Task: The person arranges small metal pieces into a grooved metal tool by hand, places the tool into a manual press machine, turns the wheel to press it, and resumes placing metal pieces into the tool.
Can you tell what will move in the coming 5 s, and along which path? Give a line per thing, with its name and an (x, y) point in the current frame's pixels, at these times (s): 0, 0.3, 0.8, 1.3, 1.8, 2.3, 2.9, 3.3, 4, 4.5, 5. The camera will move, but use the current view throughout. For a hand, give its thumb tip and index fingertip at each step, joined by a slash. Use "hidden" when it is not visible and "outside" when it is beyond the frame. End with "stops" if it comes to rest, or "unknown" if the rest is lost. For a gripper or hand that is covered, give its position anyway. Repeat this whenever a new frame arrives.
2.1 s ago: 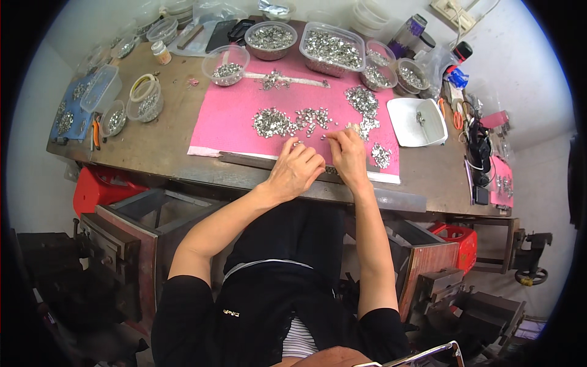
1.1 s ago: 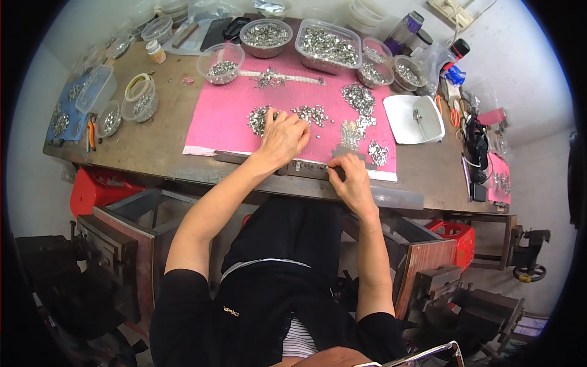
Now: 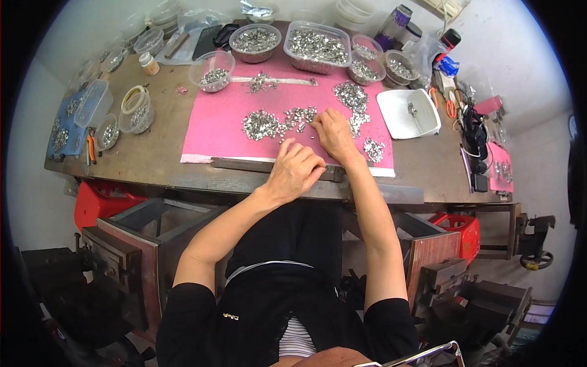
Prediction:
left hand: (321, 169)/(318, 166) (320, 171)/(319, 165) (318, 167)/(316, 163) (320, 165)/(320, 163) (319, 168)/(316, 165) (300, 167)/(300, 163) (226, 172)/(220, 155) (320, 179)/(326, 161) (318, 183)/(323, 170) (317, 184)/(322, 170) (318, 182)/(321, 163)
right hand: (313, 125)/(318, 122) (324, 132)/(328, 130) (330, 168)/(331, 166) (324, 141)/(329, 140) (332, 172)/(334, 169) (326, 168)/(328, 162) (353, 161)/(356, 156) (351, 173)/(353, 165) (358, 113)/(360, 107) (355, 105)/(356, 106) (336, 174)/(338, 171)

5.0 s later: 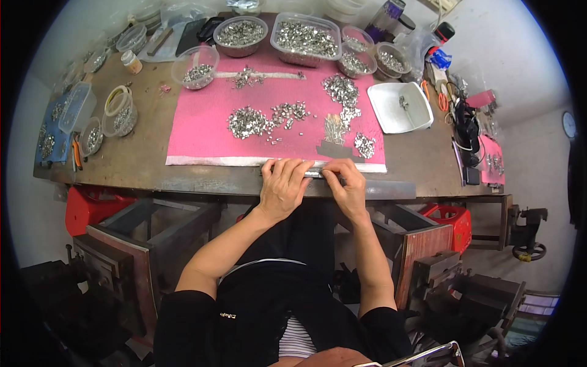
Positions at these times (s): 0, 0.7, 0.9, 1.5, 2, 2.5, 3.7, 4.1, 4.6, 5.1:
left hand: (307, 180)/(310, 161) (306, 180)/(311, 161) (308, 183)/(312, 162) (298, 77)/(298, 72) (296, 77)/(294, 77) (302, 101)/(300, 99) (292, 146)/(291, 143) (293, 153)/(293, 151) (309, 171)/(308, 168) (309, 172)/(309, 169)
right hand: (326, 172)/(327, 168) (323, 182)/(322, 170) (325, 183)/(325, 172) (310, 82)/(309, 77) (311, 83)/(313, 83) (314, 96)/(319, 95) (324, 171)/(323, 169) (319, 176)/(319, 173) (339, 168)/(337, 160) (341, 166)/(338, 160)

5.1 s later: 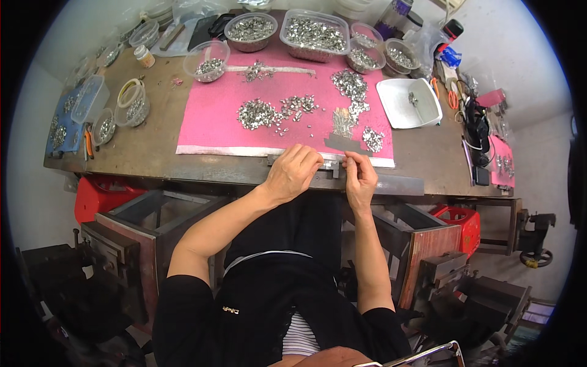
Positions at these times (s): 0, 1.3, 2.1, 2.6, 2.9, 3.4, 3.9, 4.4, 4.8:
left hand: (317, 164)/(317, 160) (312, 145)/(311, 142) (313, 167)/(315, 162) (333, 133)/(340, 121) (321, 153)/(324, 145) (327, 145)/(327, 139) stops
right hand: (349, 159)/(347, 153) (339, 160)/(341, 154) (339, 158)/(341, 155) (341, 158)/(341, 156) (341, 159)/(341, 157) (340, 159)/(342, 157) (339, 148)/(341, 145) (334, 145)/(339, 143) (344, 152)/(343, 149)

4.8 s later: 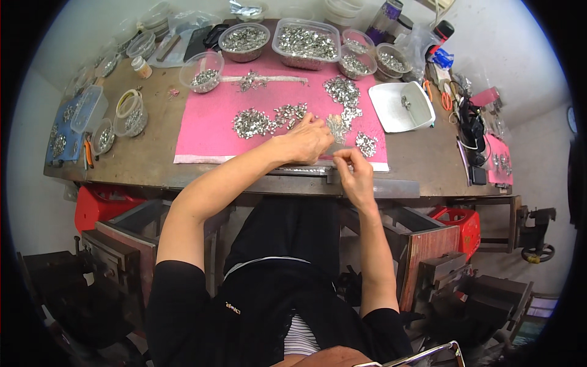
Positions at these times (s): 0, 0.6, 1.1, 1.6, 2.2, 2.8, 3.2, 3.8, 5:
left hand: (322, 151)/(320, 147) (298, 157)/(297, 153) (306, 165)/(305, 162) (312, 168)/(312, 164) (313, 168)/(312, 165) (312, 174)/(314, 166) (307, 176)/(308, 164) (307, 175)/(307, 160) (280, 142)/(277, 140)
right hand: (337, 158)/(337, 155) (324, 168)/(324, 167) (323, 168)/(325, 168) (323, 171)/(323, 164) (332, 168)/(331, 162) (322, 143)/(321, 137) (322, 159)/(325, 157) (318, 170)/(320, 168) (320, 171)/(323, 169)

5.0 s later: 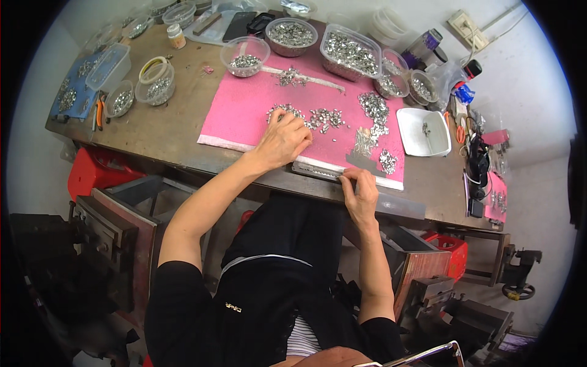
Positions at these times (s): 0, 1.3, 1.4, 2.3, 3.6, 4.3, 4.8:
left hand: (309, 143)/(306, 140) (313, 168)/(313, 166) (314, 169)/(313, 166) (315, 173)/(316, 168) (310, 178)/(311, 162) (287, 81)/(289, 81) (330, 149)/(331, 147)
right hand: (342, 178)/(346, 177) (344, 180)/(346, 177) (343, 181)/(346, 176) (313, 137)/(316, 134) (323, 174)/(326, 170) (344, 174)/(345, 169) (350, 163)/(351, 158)

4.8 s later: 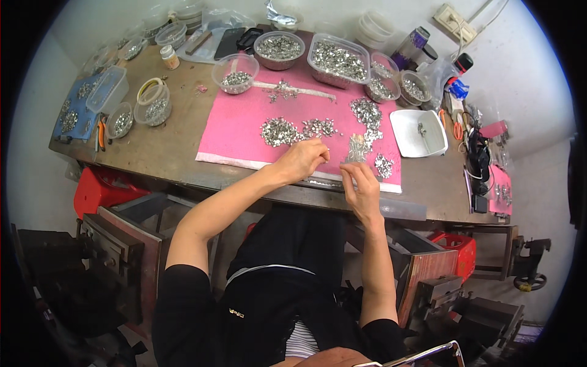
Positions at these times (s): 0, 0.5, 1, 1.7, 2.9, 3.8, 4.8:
left hand: (325, 159)/(326, 156) (313, 158)/(315, 154) (310, 156)/(307, 153) (311, 169)/(310, 165) (317, 156)/(318, 149) (307, 162)/(307, 160) (322, 185)/(321, 181)
right hand: (345, 171)/(345, 165) (328, 165)/(335, 164) (327, 177)/(331, 178) (341, 167)/(343, 163) (325, 185)/(325, 181) (327, 163)/(329, 161) (330, 184)/(333, 183)

